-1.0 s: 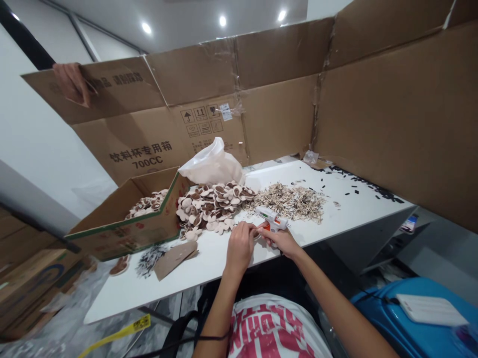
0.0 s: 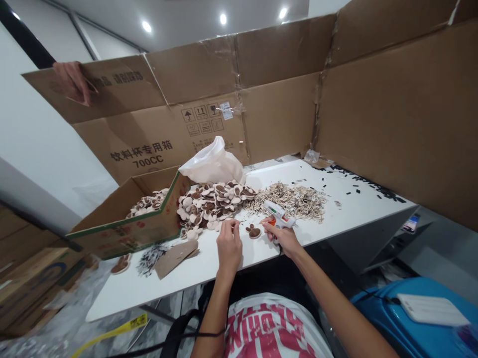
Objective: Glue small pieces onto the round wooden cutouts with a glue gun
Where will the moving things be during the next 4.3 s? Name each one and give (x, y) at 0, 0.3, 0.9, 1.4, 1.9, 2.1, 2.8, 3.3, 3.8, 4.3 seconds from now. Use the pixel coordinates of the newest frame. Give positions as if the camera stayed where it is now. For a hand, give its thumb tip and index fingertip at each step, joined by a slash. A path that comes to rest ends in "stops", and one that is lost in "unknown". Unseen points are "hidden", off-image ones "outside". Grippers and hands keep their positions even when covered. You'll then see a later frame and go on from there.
left hand: (236, 226)/(238, 226) (189, 231)/(190, 231) (152, 246)/(143, 247) (218, 231)/(217, 232) (259, 230)/(259, 227) (257, 226)/(256, 220) (258, 226)/(257, 225) (245, 223)/(248, 222) (252, 226)/(251, 226) (259, 233)/(258, 231)

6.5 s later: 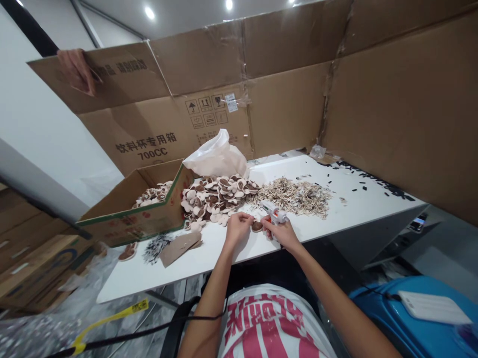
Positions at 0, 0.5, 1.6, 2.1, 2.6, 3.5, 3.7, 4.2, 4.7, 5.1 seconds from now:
left hand: (253, 218)/(253, 220) (253, 218)/(253, 220) (254, 220)/(253, 221) (250, 220)/(253, 218) (254, 225)/(256, 223) stops

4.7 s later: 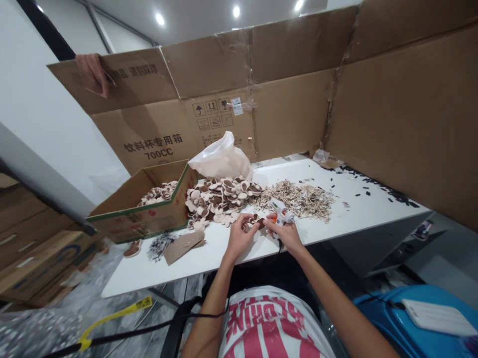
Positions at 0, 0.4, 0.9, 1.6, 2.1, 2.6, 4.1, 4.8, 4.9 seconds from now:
white glue gun with orange trigger: (282, 213) (281, 213) (281, 213) (281, 213) (279, 212) (280, 213) (270, 222) stops
brown bunny-shaped wooden cutout: (258, 222) (258, 225) (258, 225) (259, 227) (258, 225) (258, 224) (241, 215) stops
left hand: (258, 224)/(254, 218) (259, 225)/(259, 229) (260, 227)/(259, 233) (260, 227)/(259, 234) (259, 225)/(259, 231) (259, 225)/(259, 230) (242, 215)/(240, 214) stops
right hand: (265, 220)/(269, 218) (265, 225)/(267, 221) (266, 224)/(267, 220) (265, 224)/(267, 221) (265, 223)/(267, 220) (264, 222)/(267, 220) (266, 231)/(266, 242) stops

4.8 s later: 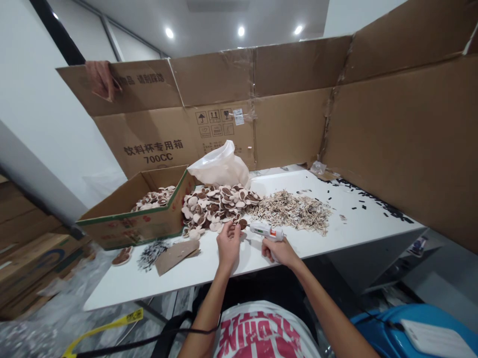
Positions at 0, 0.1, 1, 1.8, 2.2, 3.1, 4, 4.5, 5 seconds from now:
white glue gun with orange trigger: (268, 233) (268, 233) (269, 234) (280, 225) (288, 221) stops
brown bunny-shaped wooden cutout: (240, 226) (240, 225) (240, 225) (261, 238) (267, 228) stops
small pale wooden piece: hidden hidden hidden hidden hidden hidden (250, 226) (242, 231) (250, 232)
left hand: (240, 225)/(238, 223) (240, 225)/(238, 223) (239, 224)/(237, 223) (256, 236)/(255, 233) (245, 228)/(246, 228) (252, 222)/(255, 218) (248, 223)/(249, 226) (249, 228)/(247, 231) (253, 230)/(255, 233)
right hand: (264, 242)/(265, 254) (264, 243)/(265, 254) (264, 242)/(265, 255) (267, 229)/(268, 233) (273, 222)/(276, 229) stops

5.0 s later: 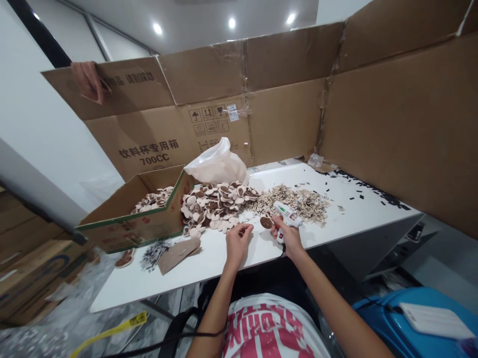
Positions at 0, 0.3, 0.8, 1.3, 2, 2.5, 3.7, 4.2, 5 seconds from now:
white glue gun with orange trigger: (288, 216) (288, 216) (287, 216) (285, 215) (282, 216) (281, 217) (277, 218) stops
brown bunny-shaped wooden cutout: (267, 223) (266, 222) (265, 223) (264, 223) (262, 226) (261, 226) (259, 230) stops
small pale wooden piece: (249, 228) (250, 227) (258, 227) (263, 229) (262, 230) (259, 230) hidden hidden hidden
left hand: (252, 226)/(254, 229) (254, 226)/(256, 227) (259, 229)/(260, 226) (264, 231)/(262, 228) (263, 231)/(261, 229) (261, 230)/(257, 228) (264, 231)/(263, 237) (265, 233)/(262, 238) (261, 231)/(259, 240)
right hand: (272, 216)/(276, 222) (272, 216)/(275, 223) (271, 216)/(274, 224) (270, 216)/(272, 224) (267, 218)/(269, 226) (266, 220)/(267, 226) (264, 220)/(264, 225) stops

